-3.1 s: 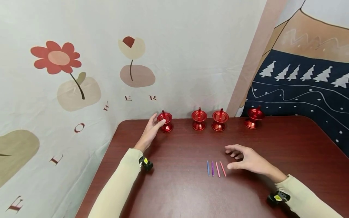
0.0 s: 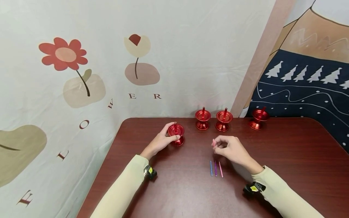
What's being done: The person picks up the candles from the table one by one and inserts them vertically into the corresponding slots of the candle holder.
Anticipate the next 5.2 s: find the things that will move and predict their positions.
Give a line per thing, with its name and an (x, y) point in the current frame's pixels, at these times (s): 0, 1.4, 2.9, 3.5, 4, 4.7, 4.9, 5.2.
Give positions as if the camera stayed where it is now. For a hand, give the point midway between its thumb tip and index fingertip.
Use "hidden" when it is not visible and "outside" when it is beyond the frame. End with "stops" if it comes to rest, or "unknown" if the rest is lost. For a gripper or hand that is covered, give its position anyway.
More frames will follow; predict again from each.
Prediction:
thin coral-red candle: (214, 144) (180, 126) (180, 122) stops
left hand: (173, 130) (178, 135) (177, 133) (175, 134) (176, 150) (201, 139) (200, 134) (198, 129)
right hand: (210, 149) (176, 125) (180, 130) (211, 147) (219, 160) (216, 167) (216, 168) (216, 170)

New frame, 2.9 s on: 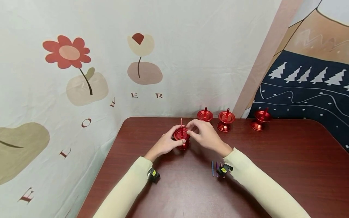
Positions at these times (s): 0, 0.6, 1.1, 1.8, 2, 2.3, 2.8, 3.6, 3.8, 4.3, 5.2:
thin pink candle: (223, 170) (223, 170) (223, 170) (223, 170) (223, 170) (222, 170) (222, 168) (225, 167) (225, 168) (226, 168) (226, 145)
left hand: (179, 133) (177, 134) (178, 150) (203, 139) (202, 134) (200, 129) (199, 119) (199, 117) (200, 117) (200, 119) (202, 125)
right hand: (182, 130) (213, 147) (221, 161) (218, 167) (218, 169) (218, 170) (219, 170) (224, 171) (227, 171) (227, 172) (225, 151)

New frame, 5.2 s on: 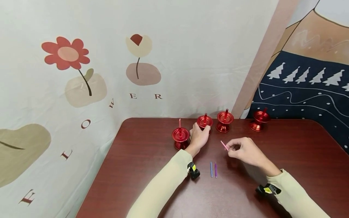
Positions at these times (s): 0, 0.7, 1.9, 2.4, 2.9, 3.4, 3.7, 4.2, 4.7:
red metal candle holder: (204, 124) (205, 129) (205, 134) stops
thin pink candle: (225, 146) (216, 128) (208, 119) stops
left hand: (201, 126) (201, 130) (201, 136) (201, 136) (201, 136) (200, 136) (199, 139) (203, 157) (208, 168)
right hand: (224, 152) (212, 134) (202, 122) (201, 123) (201, 124) (209, 128) (218, 133) (227, 123) (222, 120)

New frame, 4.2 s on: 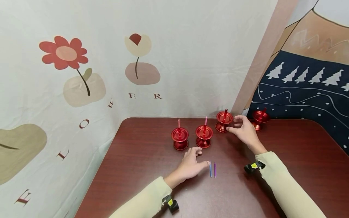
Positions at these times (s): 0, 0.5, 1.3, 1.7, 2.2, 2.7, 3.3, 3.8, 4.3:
red metal candle holder: (224, 121) (224, 121) (224, 121) (225, 121) (226, 123) (227, 130) (227, 133) stops
thin blue candle: (210, 170) (210, 167) (213, 167) (213, 165) (213, 165) (212, 160) (218, 150) (219, 142) (220, 136)
left hand: (202, 157) (207, 169) (202, 170) (202, 167) (200, 166) (200, 163) (208, 153) (213, 148) (219, 145)
right hand: (227, 123) (221, 120) (218, 122) (219, 123) (220, 127) (222, 133) (223, 136) stops

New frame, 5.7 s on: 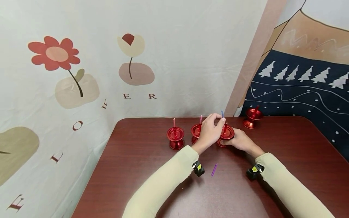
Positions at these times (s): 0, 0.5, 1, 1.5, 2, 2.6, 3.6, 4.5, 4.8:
left hand: (220, 119) (222, 118) (224, 120) (223, 122) (220, 128) (211, 168) (209, 172) stops
right hand: (217, 137) (217, 136) (217, 137) (217, 137) (217, 137) (217, 137) (241, 130) (250, 120) (250, 123)

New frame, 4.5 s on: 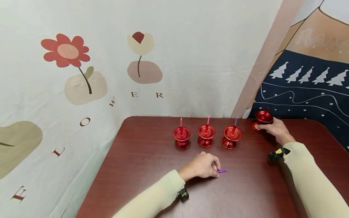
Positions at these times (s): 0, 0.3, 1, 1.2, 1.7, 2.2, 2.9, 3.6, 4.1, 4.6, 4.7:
red metal candle holder: (263, 120) (263, 120) (259, 128) (258, 130) (256, 133) (256, 134) (257, 135) (259, 136) stops
thin purple candle: (221, 172) (223, 172) (223, 172) (223, 171) (226, 167) (235, 158) (252, 139) (254, 125) (255, 119) (259, 116) (259, 116)
left hand: (214, 175) (215, 175) (214, 173) (214, 173) (217, 167) (228, 160) (247, 144) (251, 128) (253, 121) (256, 119) (257, 119)
right hand: (259, 122) (259, 125) (253, 131) (252, 132) (251, 135) (250, 137) stops

